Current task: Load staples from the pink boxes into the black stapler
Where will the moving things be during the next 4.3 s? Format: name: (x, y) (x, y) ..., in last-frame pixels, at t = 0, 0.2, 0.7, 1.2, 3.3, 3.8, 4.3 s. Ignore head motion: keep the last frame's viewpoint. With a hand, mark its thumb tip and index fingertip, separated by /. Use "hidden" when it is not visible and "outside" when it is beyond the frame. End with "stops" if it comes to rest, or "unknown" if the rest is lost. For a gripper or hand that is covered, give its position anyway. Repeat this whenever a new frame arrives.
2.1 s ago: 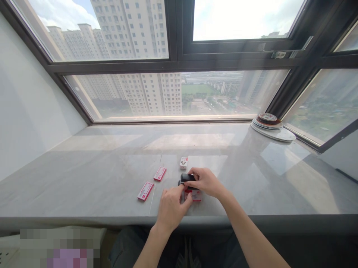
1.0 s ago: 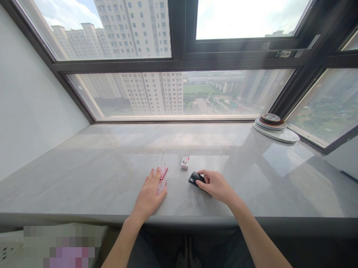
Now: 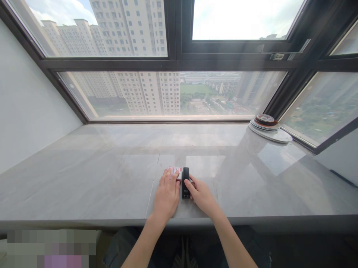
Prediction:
black stapler: (186, 182) (169, 182) (147, 178) stops
pink staple box: (171, 171) (156, 172) (136, 169) stops
small white box: (177, 173) (163, 174) (141, 171) stops
left hand: (178, 184)/(179, 172) (163, 185)/(166, 173) (141, 180)/(146, 170) (140, 177)/(145, 169) unknown
right hand: (187, 181)/(185, 177) (169, 182)/(167, 179) (146, 184)/(150, 183) (145, 184)/(148, 182) (193, 191)/(194, 175) unknown

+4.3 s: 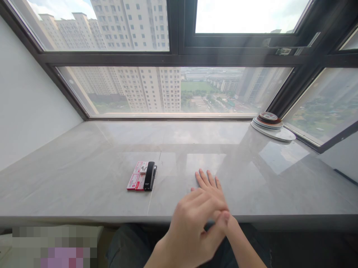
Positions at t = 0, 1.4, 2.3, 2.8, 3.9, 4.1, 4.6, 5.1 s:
left hand: (221, 218)/(224, 211) (185, 192)/(181, 175) stops

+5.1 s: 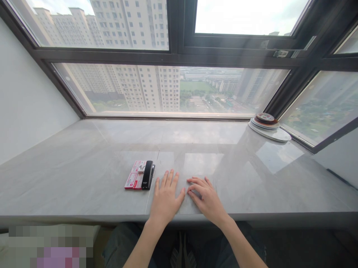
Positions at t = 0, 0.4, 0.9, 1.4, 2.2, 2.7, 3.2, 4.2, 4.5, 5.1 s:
black stapler: (148, 175) (148, 175) (148, 175) (177, 173) (196, 169) stops
pink staple box: (138, 181) (138, 181) (138, 181) (138, 181) (138, 181) (165, 191) (194, 187) (188, 188) (188, 188) (193, 190)
silver strip of staples: hidden hidden hidden hidden hidden hidden hidden hidden (186, 184) (192, 188)
left hand: (183, 189)/(180, 173) (183, 189)/(181, 173) (181, 222)/(182, 204) (174, 199)/(176, 187) (174, 185)/(176, 175) (164, 196)/(168, 185) (184, 194)/(185, 178) (184, 194)/(185, 178) (184, 194)/(185, 177) (186, 187)/(186, 183)
right hand: (192, 192)/(188, 193) (197, 191)/(187, 180) (148, 179)/(160, 161) (183, 174)/(173, 166) (220, 167)/(216, 164) (199, 189)/(196, 191) (202, 183)/(206, 189) (192, 187)/(191, 190) (191, 185)/(190, 187) (197, 194)/(196, 186)

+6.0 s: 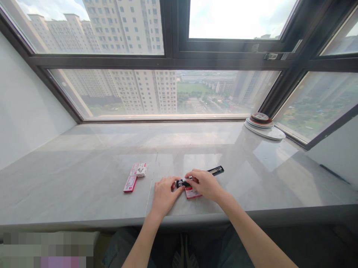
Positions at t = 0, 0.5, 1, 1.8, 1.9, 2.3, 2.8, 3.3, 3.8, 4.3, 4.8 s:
black stapler: (193, 180) (195, 179) (192, 178) (205, 177) (205, 178) (196, 183) stops
pink staple box: (192, 193) (192, 193) (192, 193) (189, 188) (183, 188) (188, 187) (190, 193) stops
pink staple box: (130, 183) (130, 183) (130, 183) (130, 183) (130, 183) (130, 183) (142, 187) (155, 192) (189, 189) (190, 192) (190, 192)
pink staple box: (135, 169) (135, 169) (135, 169) (135, 169) (135, 169) (135, 169) (135, 169) (135, 169) (135, 169) (133, 177) (181, 190)
left hand: (183, 186)/(182, 181) (184, 186)/(182, 181) (184, 186)/(182, 181) (183, 198)/(199, 186) (180, 196)/(188, 179) (185, 199)/(189, 178) (149, 179)/(144, 174) (159, 198)/(155, 184) (193, 201)/(193, 177) (133, 184)/(133, 176) (183, 199)/(181, 181)
right hand: (189, 180)/(187, 180) (196, 182)/(195, 184) (195, 172)/(198, 171) (202, 174)/(203, 173) (204, 175)/(202, 173) (197, 181)/(192, 176) stops

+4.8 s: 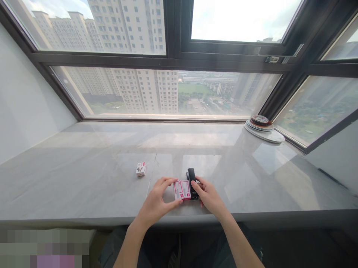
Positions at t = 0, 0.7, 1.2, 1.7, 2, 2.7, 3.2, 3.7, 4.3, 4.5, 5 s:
black stapler: (192, 184) (193, 183) (192, 183) (191, 182) (217, 176) (235, 173) stops
pink staple box: (186, 194) (186, 194) (186, 200) (185, 197) (210, 189) (229, 185) stops
pink staple box: (186, 190) (186, 190) (185, 197) (184, 194) (209, 186) (229, 182) stops
pink staple box: (178, 191) (185, 188) (184, 188) (184, 186) (210, 180) (229, 176) stops
small white box: (141, 169) (141, 169) (178, 174) (182, 172) (206, 168) (222, 165) stops
left hand: (180, 199)/(179, 181) (141, 166)/(140, 165) (177, 169)/(174, 178) (180, 171)/(179, 181) (204, 166)/(201, 174) (199, 170)/(200, 172) (173, 187)/(173, 172) (175, 186)/(173, 171) unknown
right hand: (194, 182)/(190, 177) (195, 194)/(200, 178) (187, 201)/(188, 183) (188, 199)/(188, 184) (214, 191)/(213, 183) (240, 183)/(241, 172) (188, 186)/(189, 171) stops

